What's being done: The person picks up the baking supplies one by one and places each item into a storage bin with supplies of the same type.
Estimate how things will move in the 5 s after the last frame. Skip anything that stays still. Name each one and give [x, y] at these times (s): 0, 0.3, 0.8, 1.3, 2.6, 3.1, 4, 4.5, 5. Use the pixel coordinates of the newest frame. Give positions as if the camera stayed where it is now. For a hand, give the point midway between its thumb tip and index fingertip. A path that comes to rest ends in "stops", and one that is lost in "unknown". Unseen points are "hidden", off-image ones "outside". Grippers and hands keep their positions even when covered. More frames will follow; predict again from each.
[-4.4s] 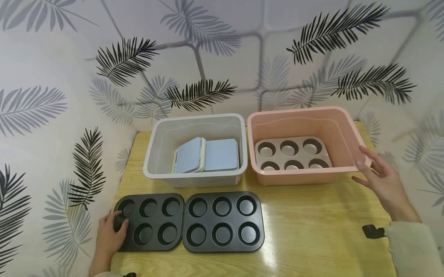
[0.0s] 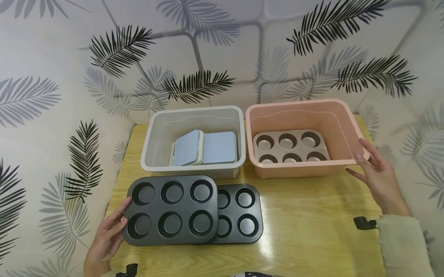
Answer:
dark gray six-cup muffin pan: [171, 209] [172, 208] [178, 201] [196, 177] [252, 139] [271, 135] [294, 130] [299, 131] [301, 134]
left hand: [137, 202] [136, 199] [140, 188] [156, 162] [207, 132] [226, 128] [253, 121] [261, 120] [266, 121]

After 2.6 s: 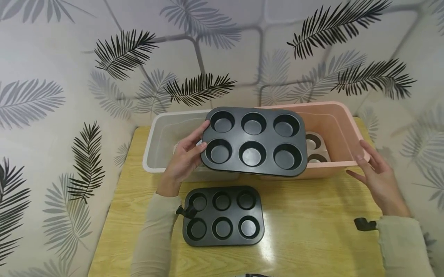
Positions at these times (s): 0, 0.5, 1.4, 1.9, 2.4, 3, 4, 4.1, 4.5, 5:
dark gray six-cup muffin pan: [253, 141] [272, 137] [295, 132] [300, 132] [301, 136] [300, 140] [292, 151] stops
left hand: [209, 133] [227, 130] [254, 123] [262, 122] [267, 123] [272, 126] [273, 130] [272, 132] [262, 152] [253, 157]

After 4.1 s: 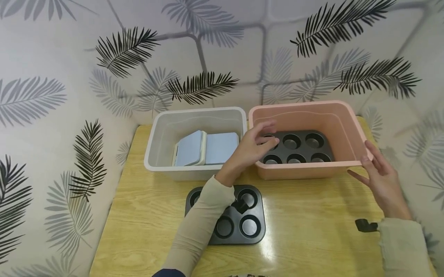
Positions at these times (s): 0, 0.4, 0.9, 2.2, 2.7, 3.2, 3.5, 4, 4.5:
left hand: [275, 132] [264, 152] [255, 156] [205, 169] [197, 174] [194, 185] [190, 192] [190, 197] [190, 201]

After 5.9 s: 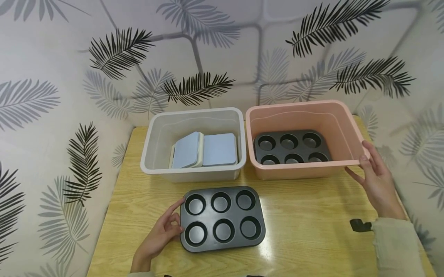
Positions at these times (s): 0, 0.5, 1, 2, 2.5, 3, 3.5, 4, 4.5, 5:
dark gray six-cup muffin pan: [222, 218] [224, 218] [225, 218] [226, 218] [222, 211] [222, 213] [225, 220] [228, 221] [223, 216] [219, 198]
left hand: [189, 207] [191, 208] [191, 207] [190, 205] [191, 212] [188, 205] [188, 207] [187, 207] [182, 203] [176, 192]

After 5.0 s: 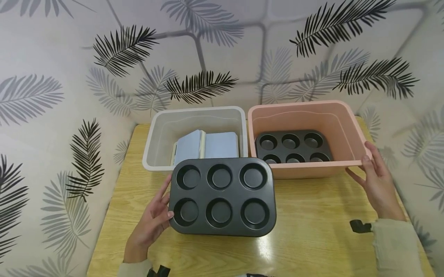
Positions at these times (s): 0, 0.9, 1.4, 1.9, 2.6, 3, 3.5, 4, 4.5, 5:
dark gray six-cup muffin pan: [221, 196] [233, 170] [250, 152] [264, 140] [287, 130] [298, 129] [303, 133] [303, 137] [293, 150] [293, 150]
left hand: [178, 190] [188, 168] [202, 152] [216, 141] [238, 130] [252, 127] [263, 127] [270, 129] [272, 127] [272, 131]

